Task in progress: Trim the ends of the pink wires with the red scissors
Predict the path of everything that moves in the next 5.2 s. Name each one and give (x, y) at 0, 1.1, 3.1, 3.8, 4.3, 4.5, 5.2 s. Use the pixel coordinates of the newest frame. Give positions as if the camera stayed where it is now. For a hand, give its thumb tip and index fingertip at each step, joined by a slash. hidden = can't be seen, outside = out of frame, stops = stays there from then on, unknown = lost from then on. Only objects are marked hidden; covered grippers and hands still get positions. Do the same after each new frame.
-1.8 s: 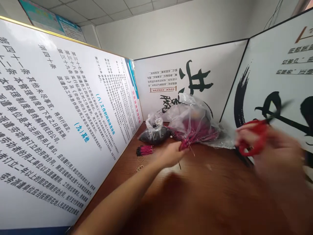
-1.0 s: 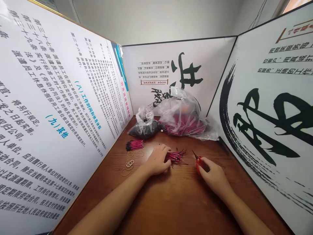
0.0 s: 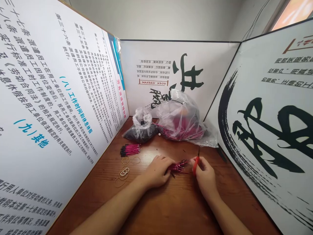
red scissors: (197, 163) (185, 164) (200, 162) (197, 163) (190, 164) (191, 163) (191, 165)
single pink wire with black tip: hidden hidden (194, 162) (190, 164) (183, 162) (183, 162) (180, 163)
left hand: (170, 172)/(175, 168) (171, 169)/(176, 164) (170, 170)/(171, 166) (173, 170)/(173, 170) (157, 130)/(160, 128) (153, 124)/(157, 126) (174, 151)/(173, 159)
right hand: (189, 160)/(188, 160) (180, 164)/(181, 163) (194, 159)/(195, 158) (188, 165)/(191, 163) (185, 164)/(185, 161) (185, 163)/(185, 161) (184, 166)/(184, 162)

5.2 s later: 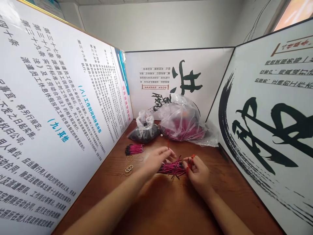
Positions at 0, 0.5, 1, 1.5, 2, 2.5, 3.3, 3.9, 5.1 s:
red scissors: (190, 163) (189, 165) (188, 164) (184, 163) (185, 163) (188, 163) (187, 163) hidden (191, 163)
single pink wire with black tip: (180, 161) (173, 154) (173, 155) hidden hidden hidden hidden hidden hidden
left hand: (172, 147)/(172, 155) (180, 159)/(185, 157) (172, 157)/(172, 148) (168, 159)/(172, 157) (176, 165)/(173, 161) (166, 160)/(170, 164) (172, 164)/(173, 163) (170, 164)/(172, 166) (174, 168)/(176, 166)

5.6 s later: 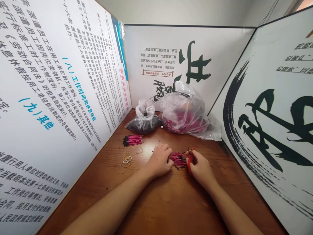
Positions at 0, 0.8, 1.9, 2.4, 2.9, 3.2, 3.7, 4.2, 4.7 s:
red scissors: (190, 159) (196, 158) (188, 158) (187, 159) (186, 158) (186, 158) (185, 158) (185, 158) (188, 159)
right hand: (183, 157)/(185, 155) (188, 153)/(188, 153) (184, 157)/(185, 156) (182, 159)/(184, 157) stops

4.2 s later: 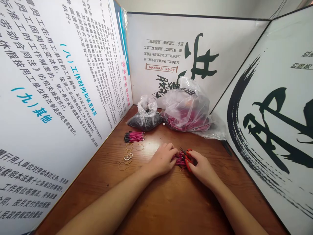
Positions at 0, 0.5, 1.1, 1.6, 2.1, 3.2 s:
red scissors: (187, 157) (190, 158) (194, 158) (189, 159) (186, 158) (192, 158)

